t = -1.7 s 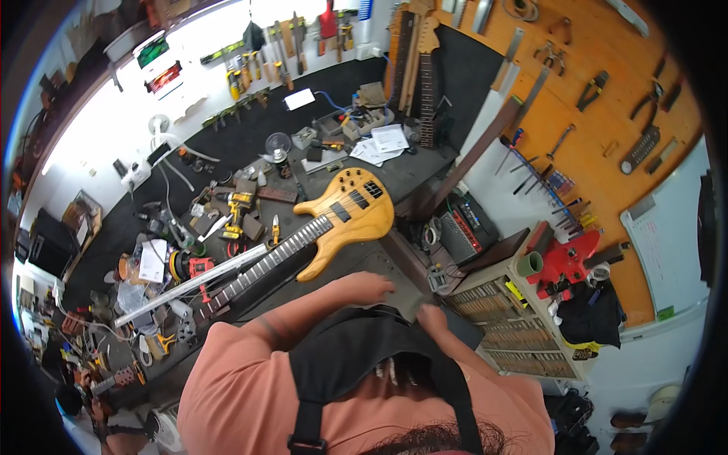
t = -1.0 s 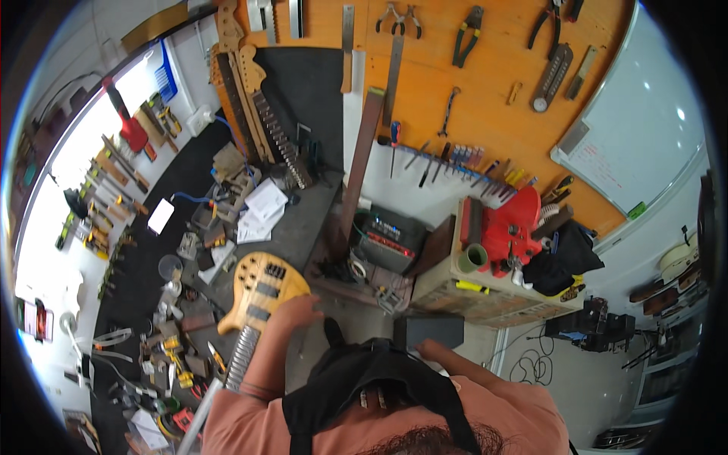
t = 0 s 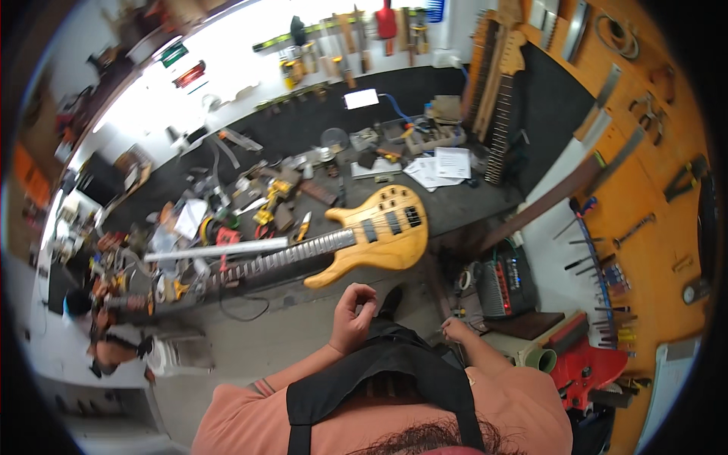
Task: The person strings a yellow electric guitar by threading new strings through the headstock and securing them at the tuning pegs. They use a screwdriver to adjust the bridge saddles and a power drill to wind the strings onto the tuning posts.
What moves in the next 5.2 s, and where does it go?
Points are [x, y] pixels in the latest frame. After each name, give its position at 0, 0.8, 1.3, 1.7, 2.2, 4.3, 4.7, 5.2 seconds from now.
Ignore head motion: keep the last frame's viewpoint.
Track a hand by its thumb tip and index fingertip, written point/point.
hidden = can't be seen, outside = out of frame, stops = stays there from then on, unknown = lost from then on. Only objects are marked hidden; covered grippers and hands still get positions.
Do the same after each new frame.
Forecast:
left hand: [374, 301]/[373, 295] [310, 335]/[312, 331] [219, 326]/[217, 317] [196, 318]/[195, 310] [178, 346]/[177, 346] [172, 337]/[173, 338] [174, 333]/[173, 333] [174, 340]/[170, 339]
right hand: [443, 327]/[440, 327] [438, 339]/[446, 344] [299, 307]/[302, 311] [196, 322]/[193, 308] [177, 293]/[179, 292] [163, 275]/[160, 267] [161, 302]/[157, 299] [166, 308]/[174, 307]

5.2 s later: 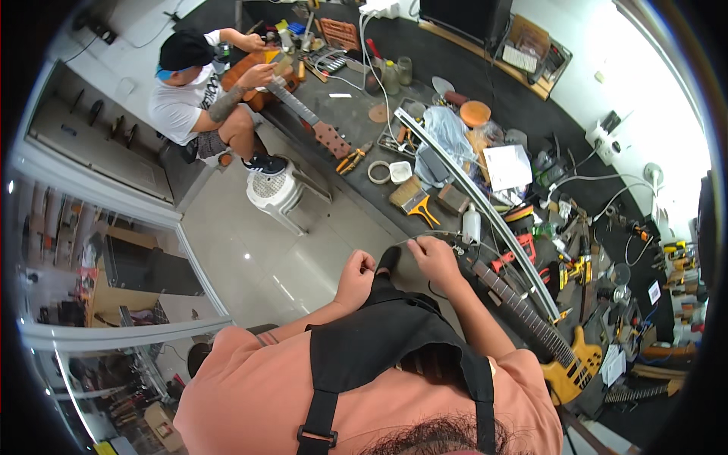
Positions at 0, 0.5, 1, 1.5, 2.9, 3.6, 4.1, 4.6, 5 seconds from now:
left hand: [369, 272]/[368, 269] [439, 264]/[443, 260] [375, 242]/[382, 238] [354, 245]/[364, 241] [493, 423]/[510, 429] [548, 415]/[552, 416] [577, 389]/[578, 386] [587, 395]/[587, 386] [604, 379]/[604, 372]
right hand: [412, 243]/[421, 252] [455, 277]/[450, 272] [400, 242]/[397, 241] [386, 264]/[388, 258] [514, 398]/[516, 389] [552, 419]/[552, 417] [605, 372]/[607, 370] [602, 382]/[603, 380] [599, 385]/[599, 385]

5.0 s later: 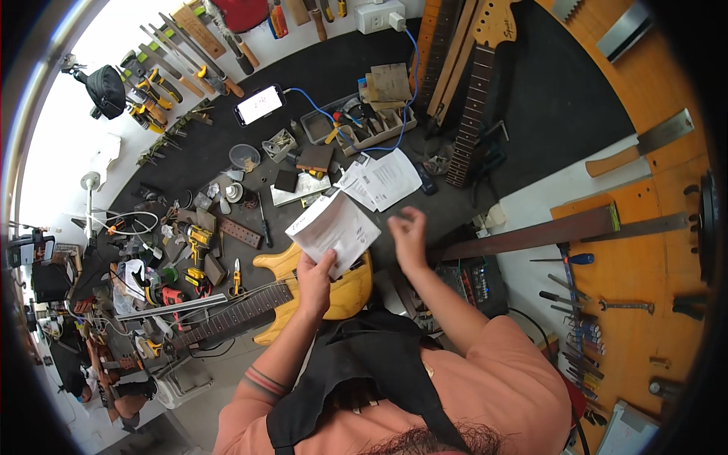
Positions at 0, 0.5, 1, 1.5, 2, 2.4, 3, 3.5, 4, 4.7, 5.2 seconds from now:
white string envelope: [333, 232] [313, 272] [338, 269] [352, 282] [303, 321] [288, 308] [247, 404] [230, 447] outside outside outside
white string envelope: [391, 179] [391, 179] [408, 193] [368, 312] [339, 332] [324, 316] hidden hidden hidden hidden hidden
white string envelope: [357, 184] [357, 184] [357, 184] [357, 184] [372, 185] [377, 192] hidden hidden hidden hidden hidden
left hand: [331, 248]/[329, 239] [300, 286]/[290, 267] [321, 275]/[319, 258] [332, 274]/[330, 262] [303, 337]/[287, 320] [289, 326]/[271, 306] [245, 405]/[230, 396] [243, 446]/[228, 440] outside outside outside
right hand: [391, 220]/[404, 211] [408, 187]/[417, 182] [447, 191]/[436, 191] [355, 260]/[361, 253] [376, 190]/[390, 163] [387, 197]/[382, 177] [259, 379]/[259, 370] [231, 435]/[222, 426] [189, 439]/[189, 440] outside outside

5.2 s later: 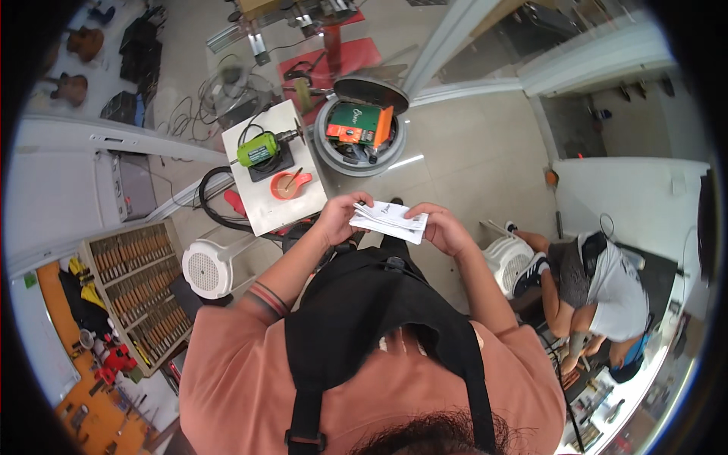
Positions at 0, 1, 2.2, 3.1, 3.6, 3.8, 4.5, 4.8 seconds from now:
dark-handled cutting pliers: hidden hidden hidden hidden [194, 425] [191, 421] outside outside
left hand: [363, 199]/[375, 201] [372, 320]/[362, 314] [288, 422]/[281, 418] [237, 444]/[233, 441] [273, 434]/[279, 435] [261, 422]/[269, 420] outside outside
right hand: [422, 216]/[411, 214] [353, 148]/[346, 148] [267, 267]/[266, 265] [204, 416]/[205, 410] [200, 422]/[193, 419] [196, 419]/[190, 415] outside [233, 454]/[235, 450]

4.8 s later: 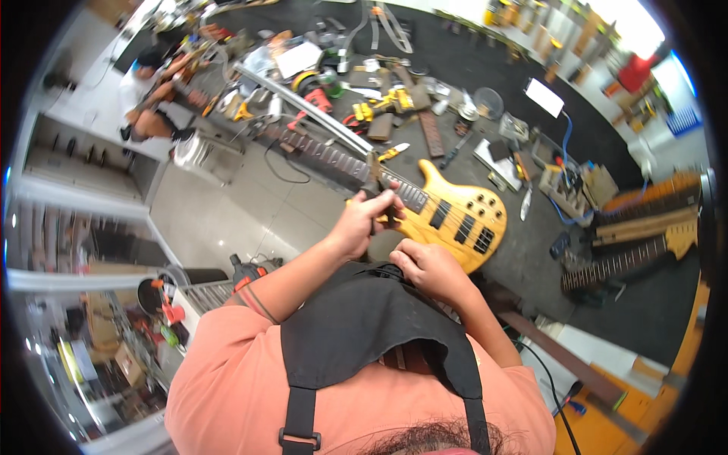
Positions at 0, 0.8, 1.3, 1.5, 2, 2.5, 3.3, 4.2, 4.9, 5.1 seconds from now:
yellow electric bass guitar: [441, 216] [441, 216] [441, 216] [441, 216] [441, 216] [441, 216] [441, 216] [440, 212] [468, 227] [484, 241]
dark-handled cutting pliers: [380, 189] [280, 188] [273, 229] [264, 223] [255, 226] [233, 199] [255, 152] [279, 137] [292, 154] [302, 165]
white plastic stool: [311, 349] [311, 349] [311, 349] [310, 352] [313, 346] [321, 328] hidden hidden hidden hidden
left hand: [387, 191]/[395, 187] [283, 203]/[290, 196] [265, 236]/[271, 230] [257, 230]/[262, 225] [249, 233]/[252, 226] [236, 209]/[230, 202] [267, 148]/[258, 143] [294, 140]/[278, 131] [309, 152]/[294, 147] [323, 164]/[307, 158]
right hand: [400, 255]/[401, 252] [355, 280]/[354, 278] [341, 335]/[352, 334] [309, 338]/[321, 333] [315, 334]/[322, 331] [338, 314]/[341, 314] [453, 272]/[451, 273] [515, 263]/[513, 267] [519, 266]/[522, 263] [533, 276]/[534, 273]

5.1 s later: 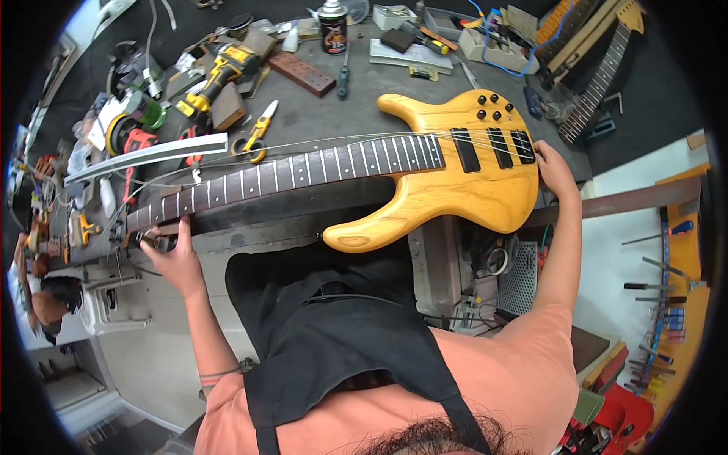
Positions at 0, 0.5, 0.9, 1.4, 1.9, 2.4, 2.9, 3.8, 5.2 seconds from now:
dark-handled cutting pliers: [154, 240] [158, 252] [161, 261] [171, 306] [174, 307] [184, 344] [126, 267] [114, 267] [103, 259]
loose metal bass strings: [330, 139] [330, 139] [320, 141] [245, 95] [157, 35] [203, 132] [199, 146] [180, 172] [176, 203]
left hand: [181, 218]/[160, 227] [183, 228]/[166, 236] [181, 240]/[164, 243] [179, 293]/[168, 297] [186, 306]/[176, 300] [190, 340]/[191, 336] [134, 278]/[115, 250] [116, 276]/[116, 261] [108, 275]/[112, 274]
right hand: [536, 153]/[534, 150] [503, 158]/[505, 152] [484, 151]/[490, 151] [275, 63]/[300, 68] [74, 96]/[87, 97] [124, 179]/[131, 179] [126, 188]/[133, 185] [95, 228]/[104, 224] [92, 254]/[99, 253]

